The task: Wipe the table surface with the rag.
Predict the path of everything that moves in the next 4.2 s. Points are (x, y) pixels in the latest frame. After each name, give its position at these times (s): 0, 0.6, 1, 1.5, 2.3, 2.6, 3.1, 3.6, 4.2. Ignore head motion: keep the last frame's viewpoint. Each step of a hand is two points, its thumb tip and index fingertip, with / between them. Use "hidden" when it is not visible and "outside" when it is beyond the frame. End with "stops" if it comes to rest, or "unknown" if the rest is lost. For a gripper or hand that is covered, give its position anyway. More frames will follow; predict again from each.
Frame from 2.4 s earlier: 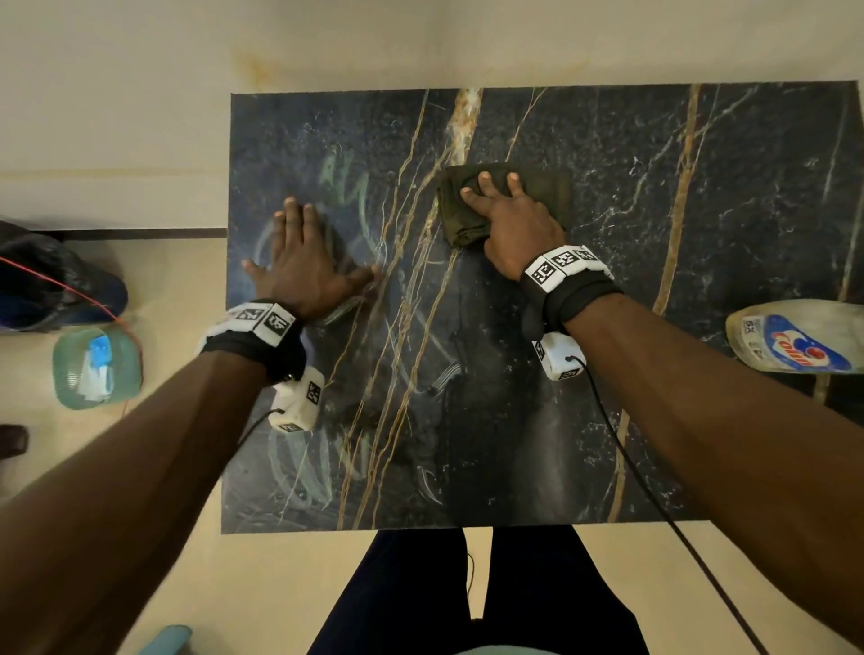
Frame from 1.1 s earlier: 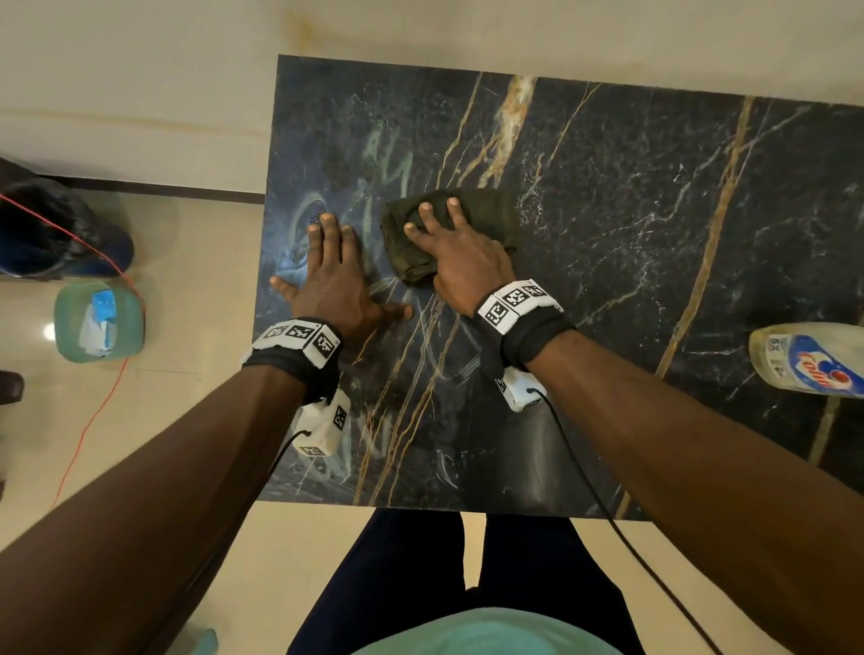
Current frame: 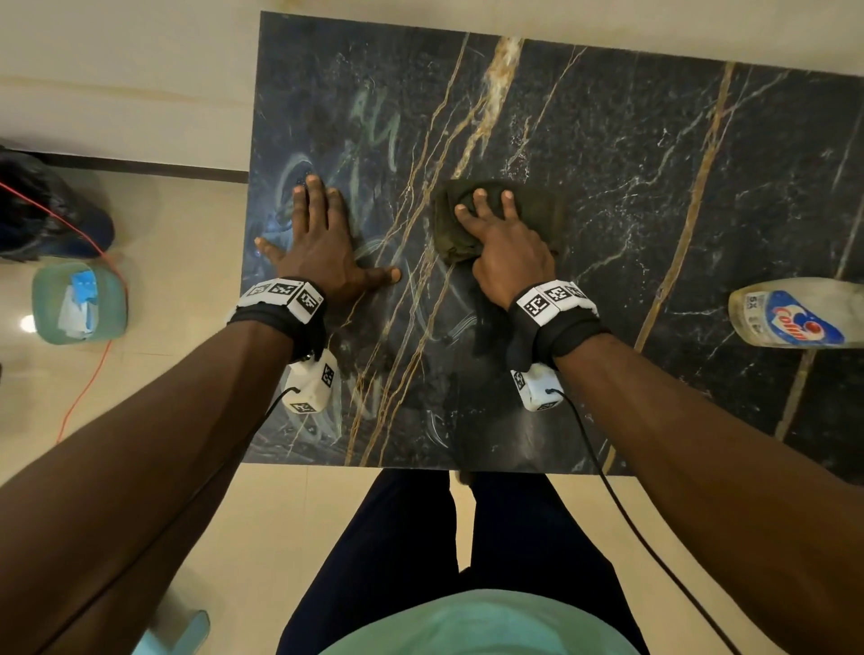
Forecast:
dark olive green rag: (498, 220) (451, 311) (430, 265) (414, 270) (473, 355) (463, 348) (417, 355) (391, 372) (423, 422)
left hand: (404, 276)/(335, 194) (349, 330)/(278, 251) (349, 329)/(284, 252) (349, 328)/(281, 254) (347, 333)/(281, 257) (348, 331)/(280, 254) (342, 326)/(281, 255) (328, 324)/(281, 256) (330, 322)/(277, 255)
right hand: (490, 253)/(464, 204) (446, 347)/(415, 296) (424, 302)/(395, 250) (409, 306)/(378, 257) (464, 390)/(437, 338) (454, 384)/(429, 331) (408, 382)/(378, 333) (380, 404)/(359, 352) (418, 455)/(388, 405)

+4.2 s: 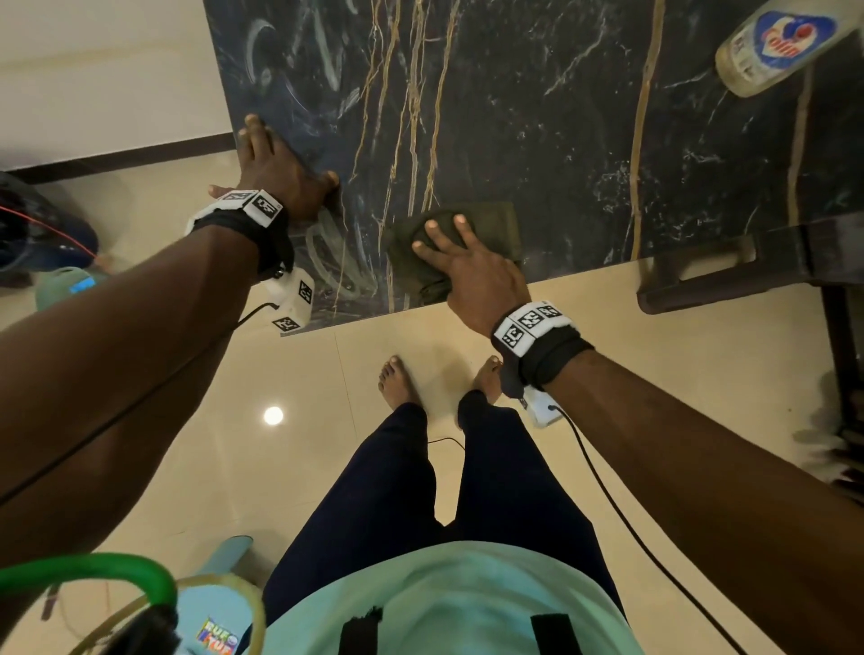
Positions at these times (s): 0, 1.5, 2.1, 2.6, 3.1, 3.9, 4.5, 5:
dark olive green rag: (452, 249) (397, 290) (343, 283) (310, 297) (304, 255) (389, 273) (400, 253) (377, 177)
left hand: (337, 182)/(266, 131) (287, 242)/(269, 245) (252, 313)/(291, 321) (240, 348)/(286, 340) (244, 331)/(288, 329) (307, 318)/(294, 290) (331, 282)/(292, 254) (394, 255)/(298, 215)
right hand: (456, 281)/(415, 242) (411, 324)/(357, 289) (375, 309)/(308, 300) (340, 317)/(273, 317) (329, 279)/(266, 268) (412, 303)/(351, 294) (432, 275)/(370, 279) (408, 205)/(339, 186)

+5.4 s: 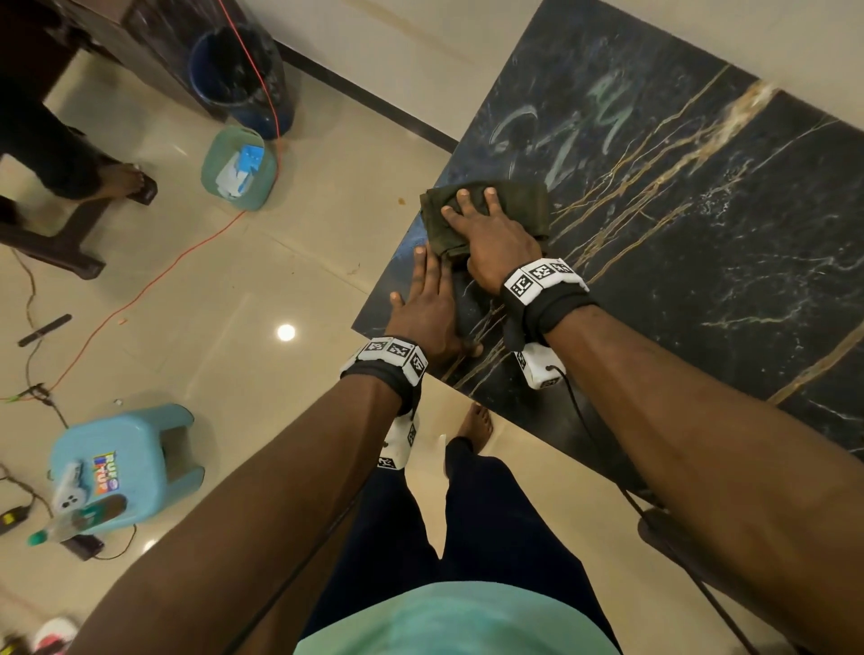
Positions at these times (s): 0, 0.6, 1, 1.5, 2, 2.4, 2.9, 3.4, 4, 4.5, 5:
dark olive green rag: (485, 217) (436, 217) (475, 172) (538, 194) (556, 208) (569, 228) (591, 188) (608, 179) (636, 166) (583, 151) (538, 126)
left hand: (482, 353)/(441, 256) (482, 348)/(449, 264) (482, 352)/(442, 258) (482, 353)/(442, 258) (489, 340)/(448, 252) (503, 270)/(487, 170) (493, 273)/(490, 171) (496, 269)/(492, 169) (494, 271)/(494, 170) (493, 272)/(495, 175) (491, 274)/(494, 177)
right hand: (480, 250)/(450, 204) (448, 245)/(394, 237) (480, 206)/(436, 169) (536, 227)/(500, 180) (547, 242)/(520, 187) (551, 262)/(545, 200) (569, 217)/(569, 155) (584, 209)/(586, 146) (622, 197)/(608, 137) (570, 185)/(548, 130) (519, 154)/(503, 111)

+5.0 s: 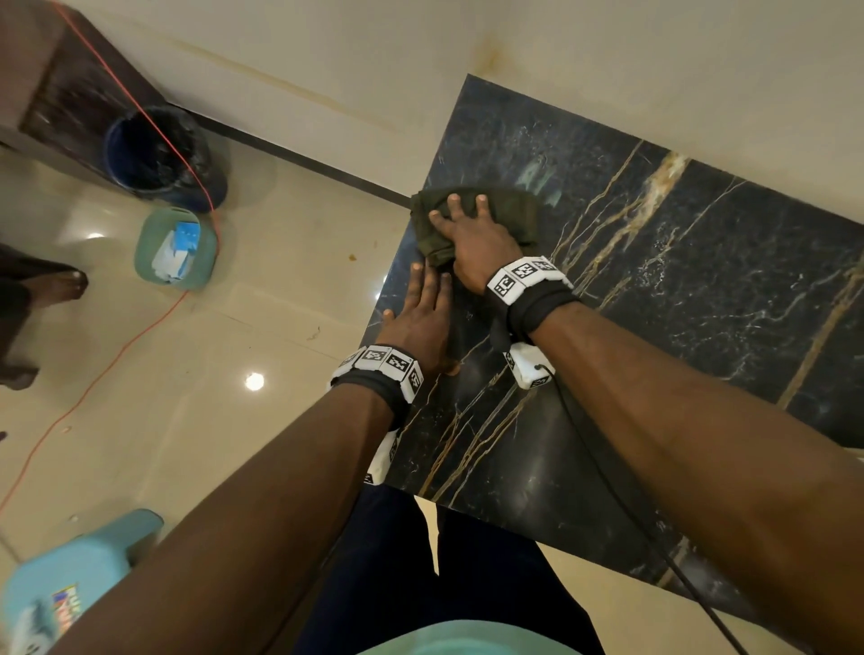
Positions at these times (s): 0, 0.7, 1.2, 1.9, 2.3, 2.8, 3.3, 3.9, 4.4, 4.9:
dark olive green rag: (474, 224) (442, 211) (470, 196) (565, 216) (575, 211) (595, 165) (553, 165) (488, 135) (537, 122) (595, 184)
left hand: (451, 374)/(439, 276) (456, 369)/(442, 276) (459, 370)/(441, 275) (490, 293)/(463, 194) stops
right hand: (460, 254)/(438, 212) (446, 239)/(404, 205) (467, 223)/(437, 180) (548, 244)/(539, 190) (560, 236)/(549, 183) (575, 194)/(569, 143) (533, 186)/(523, 141) (476, 161)/(456, 119) (529, 147)/(502, 104) (584, 214)/(568, 159)

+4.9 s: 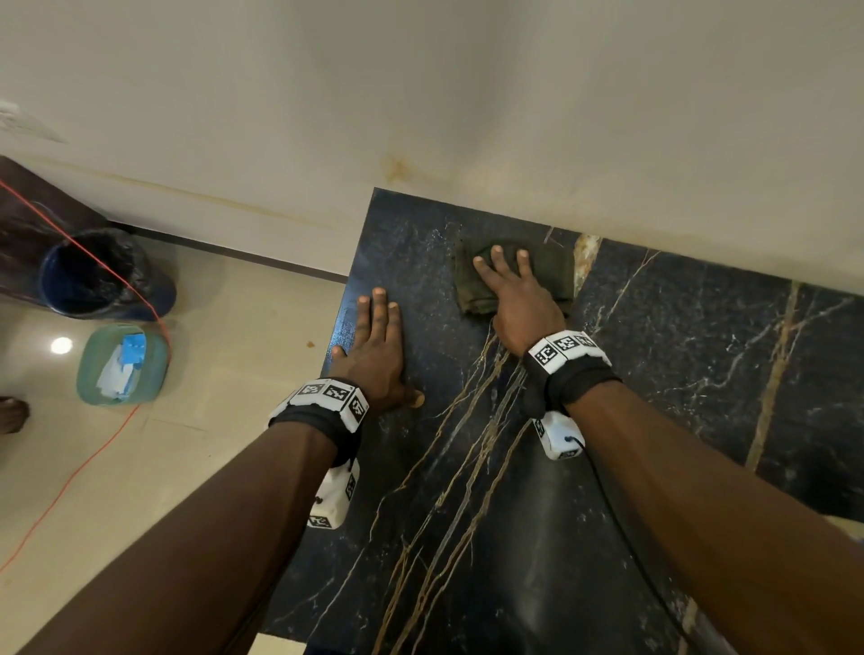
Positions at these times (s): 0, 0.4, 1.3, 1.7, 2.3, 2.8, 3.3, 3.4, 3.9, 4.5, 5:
dark olive green rag: (512, 278) (451, 216) (382, 185) (363, 215) (360, 217) (342, 250) (244, 549) (247, 583) (245, 621) (208, 653) (224, 634)
left hand: (421, 406)/(389, 306) (421, 405)/(390, 307) (421, 405)/(392, 309) (418, 406)/(392, 309) (419, 404)/(393, 308) (407, 383)/(390, 316) (392, 580)/(344, 523) (395, 600)/(344, 545) (414, 612)/(358, 543) (413, 610)/(370, 555) (413, 606)/(365, 549)
right hand: (507, 308)/(482, 257) (446, 246)/(413, 205) (402, 184)/(401, 187) (373, 203)/(363, 215) (360, 210)/(364, 218) (344, 268)/(342, 275) (251, 521)/(254, 529) (253, 560)/(261, 561) (244, 602)/(258, 593) outside outside/(276, 644)

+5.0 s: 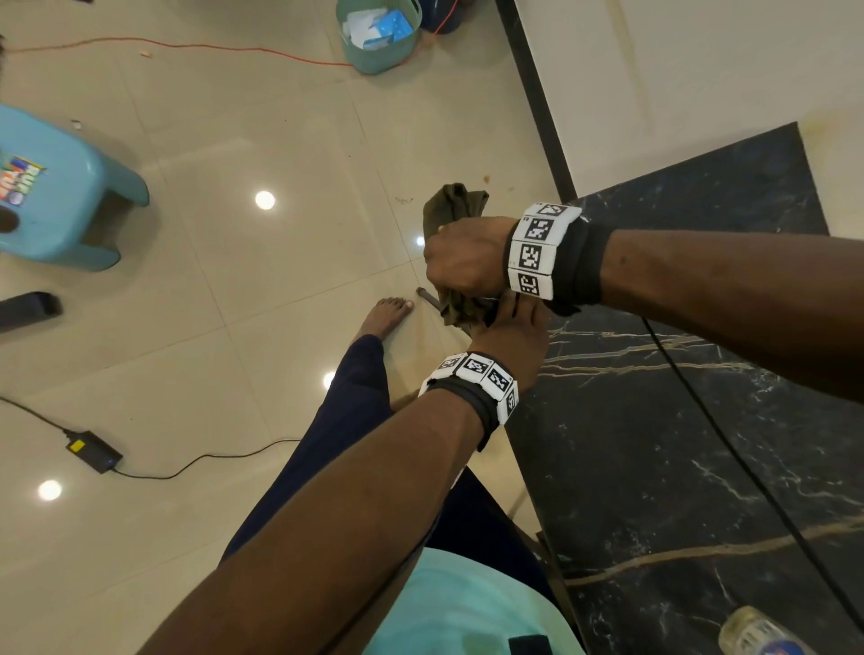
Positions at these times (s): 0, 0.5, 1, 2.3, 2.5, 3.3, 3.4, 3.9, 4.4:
dark olive green rag: (452, 230) (482, 211) (721, 250) outside outside outside outside outside outside
left hand: (528, 363)/(535, 302) (529, 359)/(538, 306) (624, 429)/(660, 379) (830, 604)/(843, 553) (819, 615)/outside (792, 621)/(858, 576) stops
right hand: (451, 278)/(462, 275) (462, 226)/(448, 230) (747, 290)/(734, 285) outside outside outside outside outside outside

